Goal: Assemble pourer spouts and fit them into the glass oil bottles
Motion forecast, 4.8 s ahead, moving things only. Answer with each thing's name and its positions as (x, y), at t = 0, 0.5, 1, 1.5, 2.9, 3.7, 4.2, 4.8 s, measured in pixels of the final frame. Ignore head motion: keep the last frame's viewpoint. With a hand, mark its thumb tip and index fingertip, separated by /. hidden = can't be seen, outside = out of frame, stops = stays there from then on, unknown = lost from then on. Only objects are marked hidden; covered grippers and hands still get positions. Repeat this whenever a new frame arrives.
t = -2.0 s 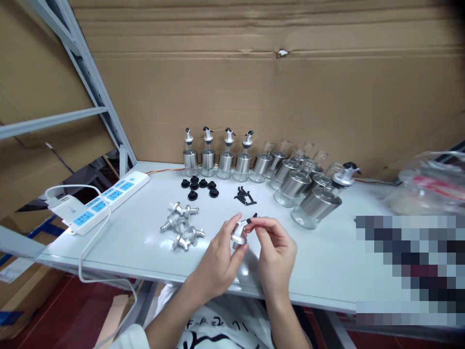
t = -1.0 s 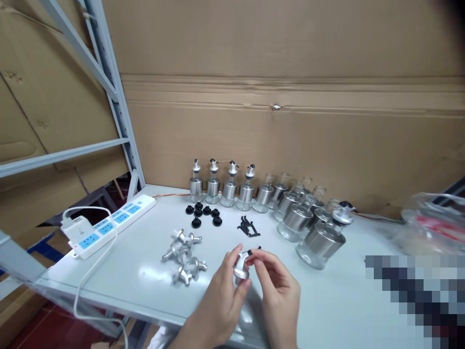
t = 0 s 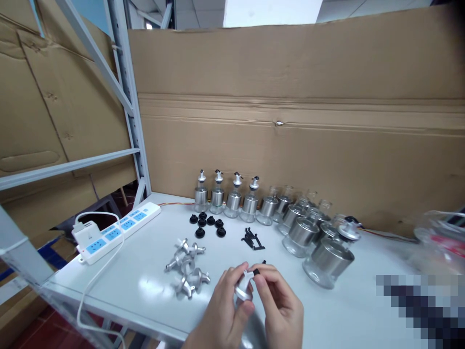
silver pourer spout: (244, 287) (243, 275) (239, 275) (244, 285) (245, 291) (245, 292) (248, 291) (261, 294)
small black spout tip: (256, 272) (259, 283) (262, 292) (263, 281) (255, 275) (254, 277) (246, 271) (256, 273)
left hand: (247, 301)/(245, 266) (246, 285)/(243, 259) (241, 283)/(243, 261) (250, 296)/(247, 273) (252, 305)/(248, 270) (254, 309)/(242, 278) (252, 320)/(240, 276) (264, 325)/(246, 275)
right hand: (257, 276)/(253, 285) (249, 268)/(246, 271) (276, 289)/(269, 280) (261, 276)/(263, 283) (256, 280)/(251, 271) (252, 280)/(258, 284) (238, 295)/(244, 275) (245, 283)/(259, 276)

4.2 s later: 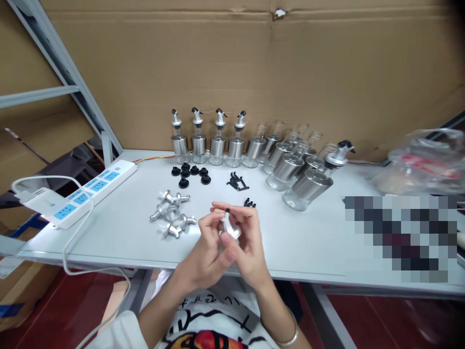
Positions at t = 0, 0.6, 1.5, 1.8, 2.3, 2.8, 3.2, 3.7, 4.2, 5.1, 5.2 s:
silver pourer spout: (230, 226) (243, 226) (250, 229) (252, 231) (253, 233) (254, 228) (258, 217) (262, 224) (256, 210) (240, 209) (238, 211)
small black spout tip: (227, 210) (238, 210) (249, 211) (249, 213) (245, 216) (257, 215) (267, 214) (270, 211) (272, 207) (258, 206) (256, 206)
black rubber stopper: (184, 183) (184, 183) (184, 183) (184, 183) (184, 183) (184, 183) (184, 183) (228, 223) (220, 211) (228, 216) (230, 214)
left hand: (233, 248)/(223, 215) (245, 249)/(229, 213) (247, 251)/(235, 218) (249, 255)/(237, 222) (252, 260)/(242, 228) (180, 189)/(183, 175) (186, 180)/(184, 180) (227, 227)/(222, 210) (220, 218)/(212, 215) (227, 223)/(218, 219) (227, 224)/(219, 221)
right hand: (220, 231)/(226, 213) (228, 220)/(241, 212) (236, 220)/(249, 210) (236, 223)/(246, 215) (238, 227)/(246, 218) (239, 221)/(238, 215) (240, 227)/(229, 226) (254, 220)/(256, 207) (251, 213)/(257, 194) (227, 225)/(237, 196) (227, 225)/(235, 199)

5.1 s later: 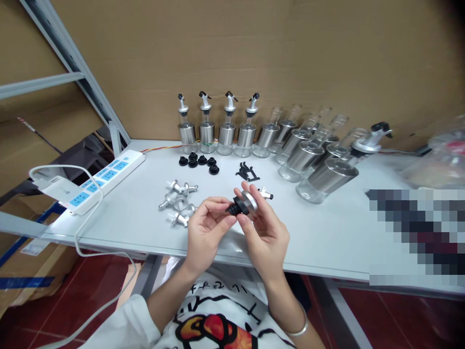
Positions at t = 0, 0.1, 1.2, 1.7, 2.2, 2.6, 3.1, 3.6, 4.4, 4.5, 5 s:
silver pourer spout: (251, 200) (249, 202) (243, 200) (245, 211) (242, 214) (240, 215) (237, 214) (236, 218) (234, 219) (234, 222) (236, 226)
black rubber stopper: (238, 207) (240, 205) (242, 209) (244, 221) (242, 224) (239, 223) (237, 223) (230, 226) (235, 230) (234, 233) (236, 235)
left hand: (237, 214)/(227, 210) (237, 215)/(229, 212) (236, 218)/(240, 196) (238, 229)/(237, 207) (242, 236)/(243, 208) (239, 236)/(240, 210) (232, 232)/(236, 209) (220, 230)/(232, 210) (234, 240)/(228, 234) (239, 245)/(226, 241) (239, 241)/(223, 247)
right hand: (237, 216)/(249, 187) (237, 216)/(246, 189) (238, 218)/(243, 196) (243, 231)/(233, 200) (242, 234)/(231, 208) (244, 233)/(228, 210) (241, 232)/(225, 208) (243, 235)/(223, 204) (244, 237)/(239, 244) (244, 237)/(242, 247) (243, 239)/(249, 249)

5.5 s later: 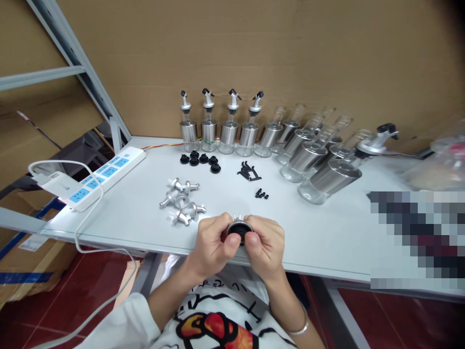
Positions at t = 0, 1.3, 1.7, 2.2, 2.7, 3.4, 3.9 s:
silver pourer spout: (239, 224) (241, 207) (230, 205) (227, 211) (231, 211) (239, 212) (236, 209)
small black spout tip: hidden (236, 193) (223, 191) (218, 198) (220, 198) (232, 198) (232, 196)
black rubber stopper: (240, 234) (240, 221) (230, 221) (228, 227) (234, 226) (237, 229) (233, 225)
left hand: (241, 234)/(226, 243) (245, 235)/(239, 203) (236, 233)/(227, 204) (241, 235)/(226, 215) (241, 232)/(238, 215) (243, 235)/(250, 219) (237, 231)/(245, 217)
right hand: (247, 233)/(253, 248) (243, 222)/(229, 220) (240, 225)/(227, 231) (244, 207)/(249, 190) (250, 203)/(253, 186) (245, 195)/(248, 182) (251, 181)/(247, 168)

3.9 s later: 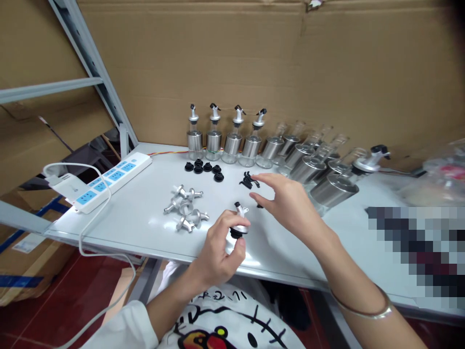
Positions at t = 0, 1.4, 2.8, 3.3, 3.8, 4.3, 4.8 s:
silver pourer spout: (240, 217) (238, 225) (240, 228) (239, 224) (245, 215) (263, 181) (263, 179)
black rubber stopper: (237, 233) (231, 234) (234, 239) (235, 234) (241, 225) (258, 191) (259, 188)
black spout lever: (256, 183) (256, 215) (257, 219) (249, 211) (262, 201) (283, 162) (282, 159)
left hand: (241, 239)/(249, 226) (248, 235)/(238, 200) (251, 238)/(243, 210) (252, 239)/(228, 200) (242, 225)/(237, 214) (205, 130)/(202, 112) (262, 126)/(278, 105)
right hand: (254, 191)/(250, 179) (250, 212)/(245, 212) (249, 223)/(236, 208) (248, 226)/(241, 219) (257, 214)/(240, 214) (271, 170)/(260, 178) (267, 169)/(256, 176)

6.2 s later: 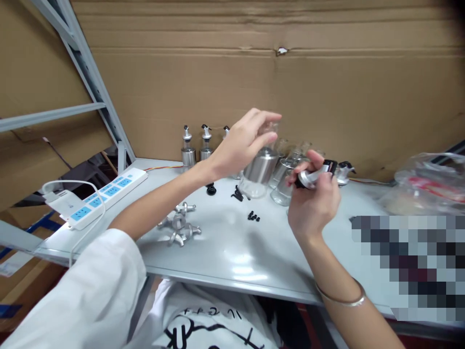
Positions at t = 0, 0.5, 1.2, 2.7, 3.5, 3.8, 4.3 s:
silver pourer spout: (312, 177) (295, 198) (262, 211) (253, 211) (259, 219) stops
black rubber stopper: (299, 181) (279, 205) (253, 220) hidden hidden hidden hidden
black spout lever: (331, 167) (314, 181) (272, 195) (260, 197) (263, 204) stops
glass bottle with steel sleeve: (259, 167) (246, 247) (240, 243) (241, 242) (243, 248) stops
left hand: (269, 132)/(279, 123) (261, 233)/(249, 214) (236, 215)/(225, 185) (231, 174)/(240, 169) (247, 280)/(262, 257) (245, 279)/(245, 255) (250, 277)/(243, 246)
right hand: (322, 170)/(305, 159) (308, 190)/(284, 191) (276, 215)/(245, 207) (261, 213)/(241, 210) (245, 244)/(239, 213) (245, 241)/(243, 215) (244, 234)/(252, 224)

